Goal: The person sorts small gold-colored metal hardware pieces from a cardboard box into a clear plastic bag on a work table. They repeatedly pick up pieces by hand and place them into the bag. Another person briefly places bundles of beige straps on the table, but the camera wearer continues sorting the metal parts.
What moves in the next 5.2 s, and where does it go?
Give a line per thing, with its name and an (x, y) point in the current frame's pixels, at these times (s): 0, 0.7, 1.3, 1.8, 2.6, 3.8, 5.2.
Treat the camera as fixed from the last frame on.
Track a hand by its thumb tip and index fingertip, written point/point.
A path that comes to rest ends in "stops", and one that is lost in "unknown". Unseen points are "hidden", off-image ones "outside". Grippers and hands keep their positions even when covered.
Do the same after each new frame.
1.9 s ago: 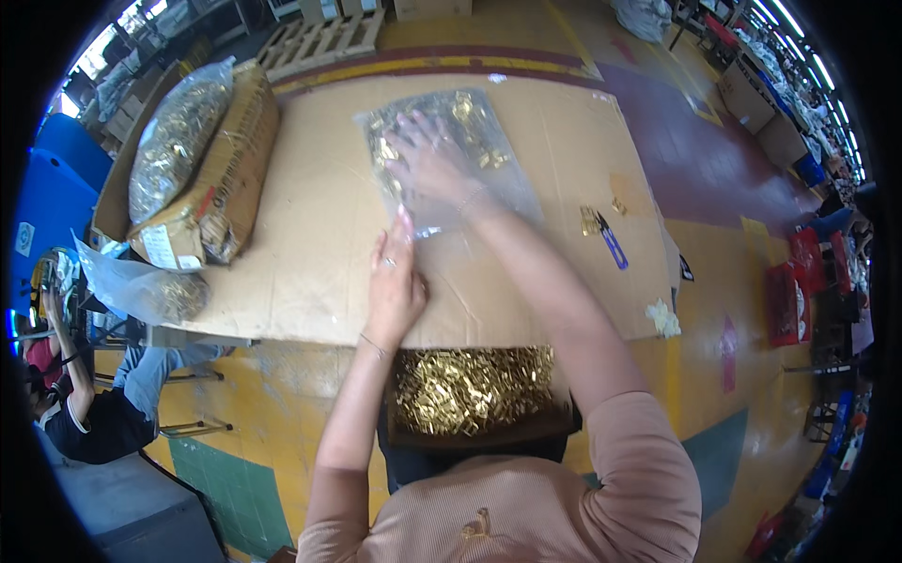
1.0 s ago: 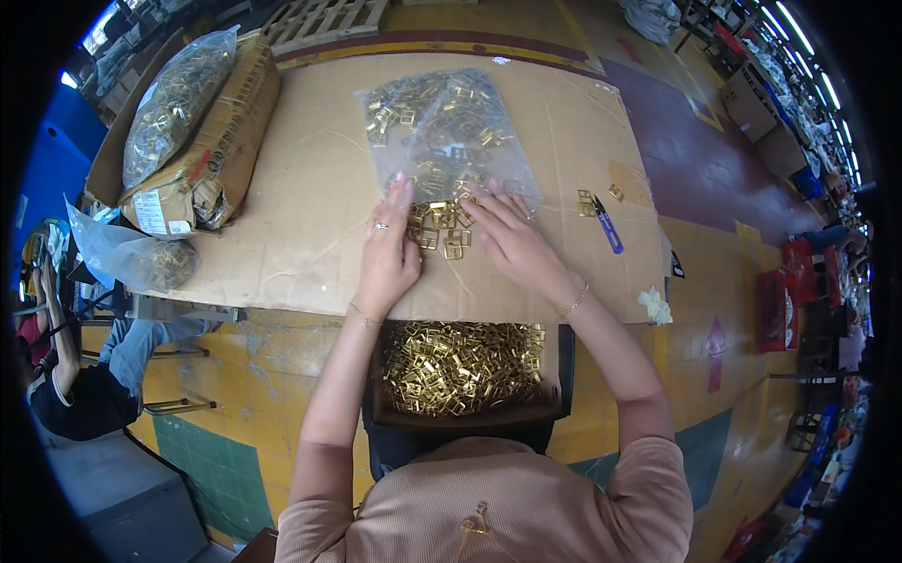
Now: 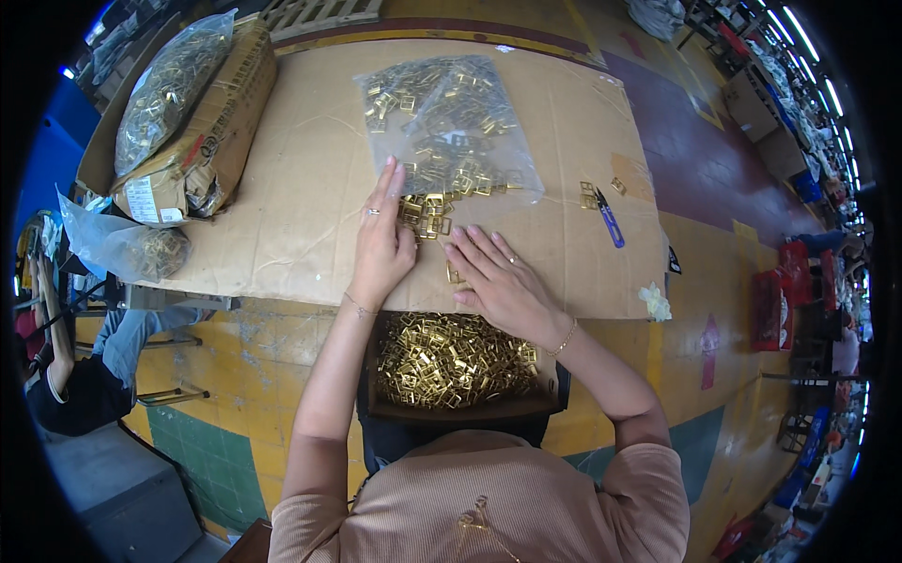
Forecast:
right hand: (457, 294)/(450, 244) (454, 280)/(440, 244) (460, 269)/(443, 231) (443, 245)/(433, 203) (463, 240)/(451, 200) (457, 309)/(447, 271) (450, 307)/(437, 272)

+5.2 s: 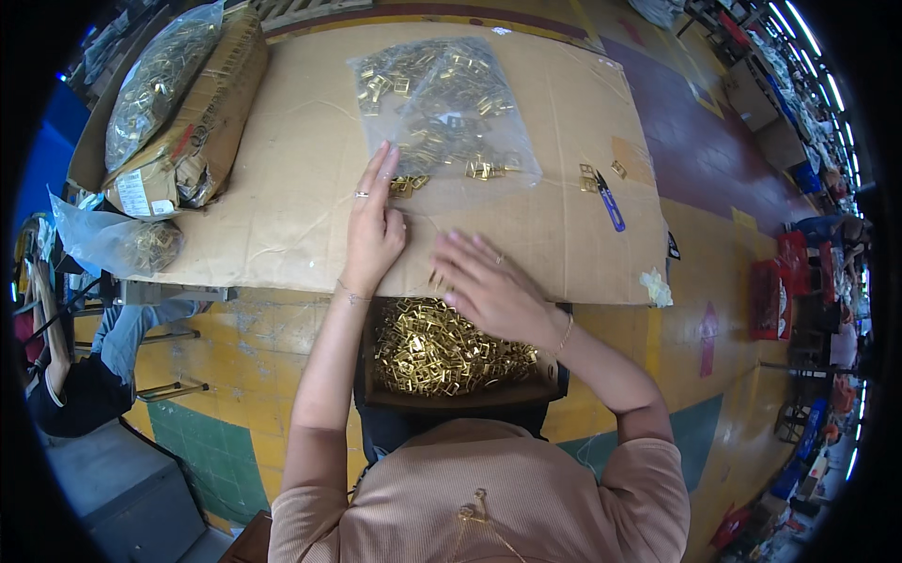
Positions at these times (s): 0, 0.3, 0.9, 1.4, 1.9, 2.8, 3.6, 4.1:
right hand: (447, 293)/(433, 257) (481, 185)/(483, 145) (506, 219)/(490, 164) (502, 196)/(475, 149) (489, 193)/(480, 171) (470, 299)/(463, 289) (462, 195)/(452, 185) (482, 198)/(474, 190)

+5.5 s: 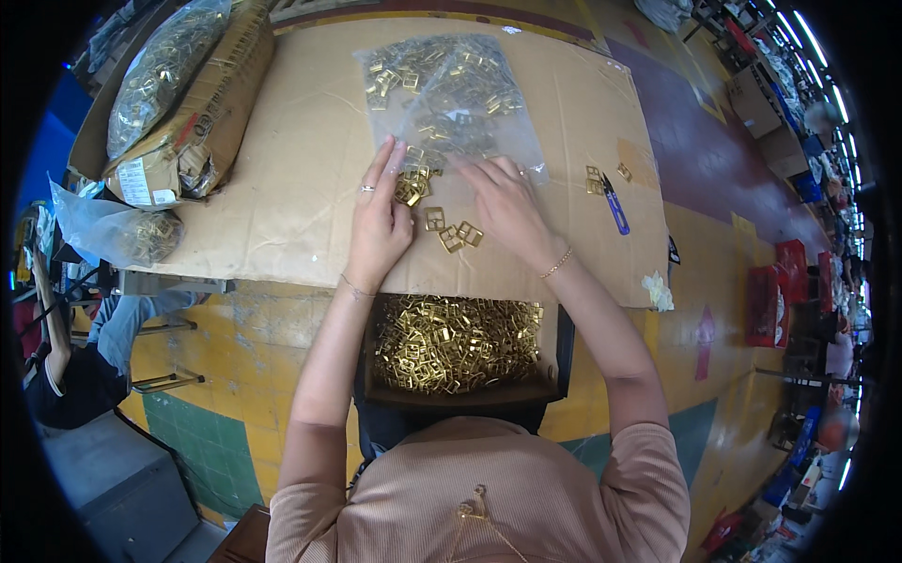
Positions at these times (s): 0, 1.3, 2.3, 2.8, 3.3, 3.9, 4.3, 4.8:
right hand: (482, 194)/(458, 164) (437, 248)/(421, 225) (458, 218)/(430, 191) (466, 229)/(463, 189) (476, 228)/(485, 214) (475, 245)/(472, 220) (500, 202)/(473, 173) (456, 214)/(452, 184)

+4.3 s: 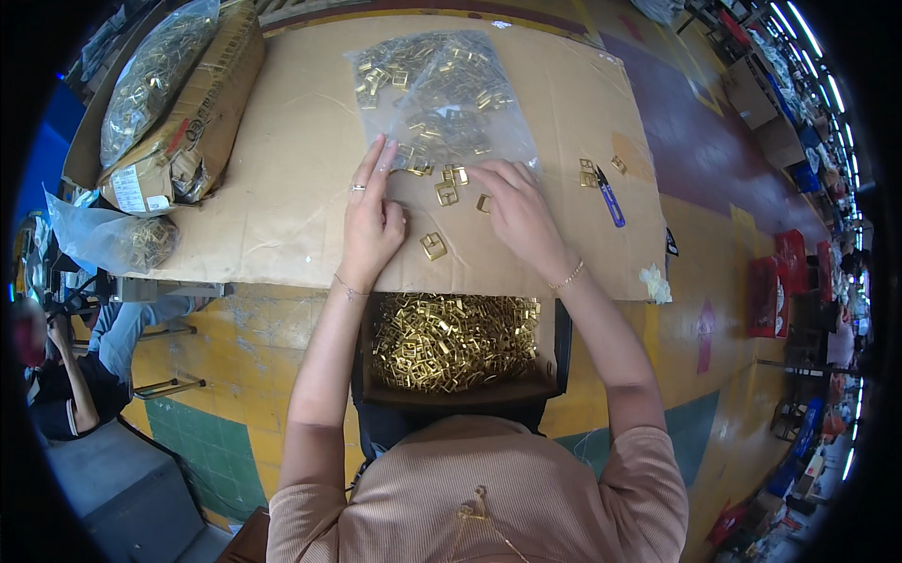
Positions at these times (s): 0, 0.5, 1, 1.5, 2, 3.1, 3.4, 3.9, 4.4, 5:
right hand: (493, 198)/(465, 169) (449, 211)/(444, 181) (463, 245)/(492, 182) (463, 284)/(461, 240) (420, 193)/(408, 163) (463, 249)/(447, 195) (487, 236)/(461, 177) (466, 307)/(449, 275) (426, 249)/(409, 210) (414, 206)/(402, 175)

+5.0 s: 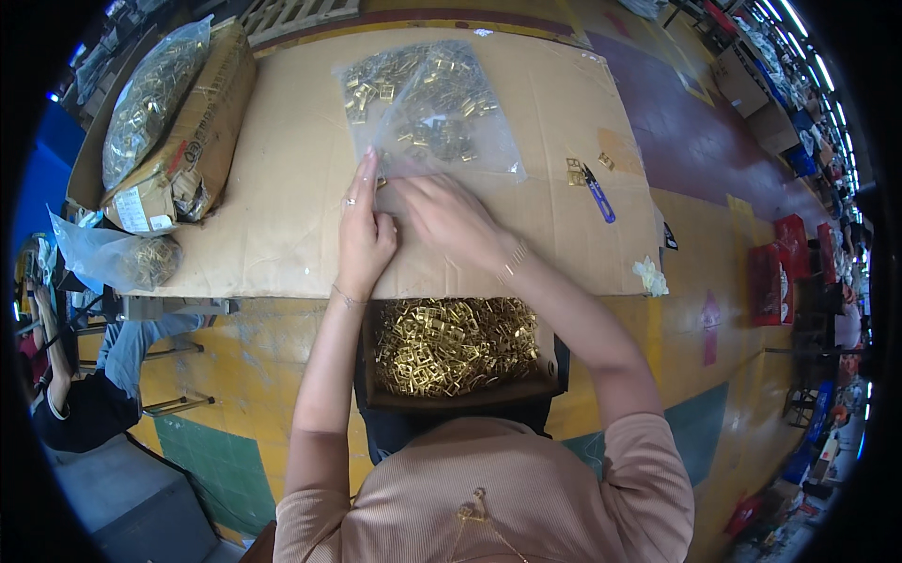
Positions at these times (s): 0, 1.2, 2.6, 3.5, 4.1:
gold metal buckle: hidden hidden (452, 205) (461, 224) hidden
right hand: (406, 215)/(393, 186) (490, 251)/(455, 210) (468, 212)/(460, 186) (528, 226)/(514, 173) (449, 313)/(432, 282)

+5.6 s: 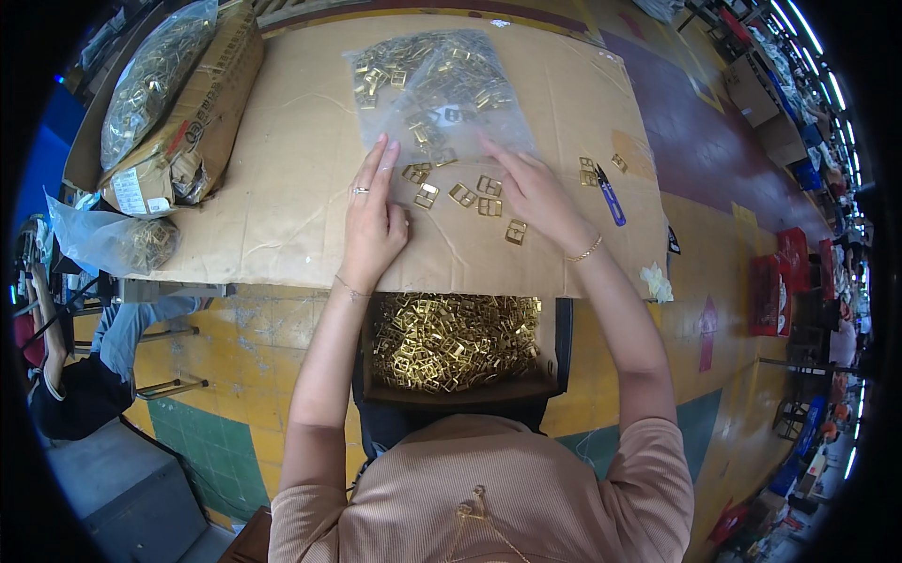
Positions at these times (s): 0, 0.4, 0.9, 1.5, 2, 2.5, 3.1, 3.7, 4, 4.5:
right hand: (499, 179)/(481, 134) (457, 278)/(446, 236) (416, 205)/(408, 172) (429, 164)/(420, 139) (487, 226)/(477, 195) (456, 271)/(439, 244) (433, 188)/(426, 152) (451, 265)/(435, 226) (435, 159)/(440, 122) (447, 262)/(427, 230)

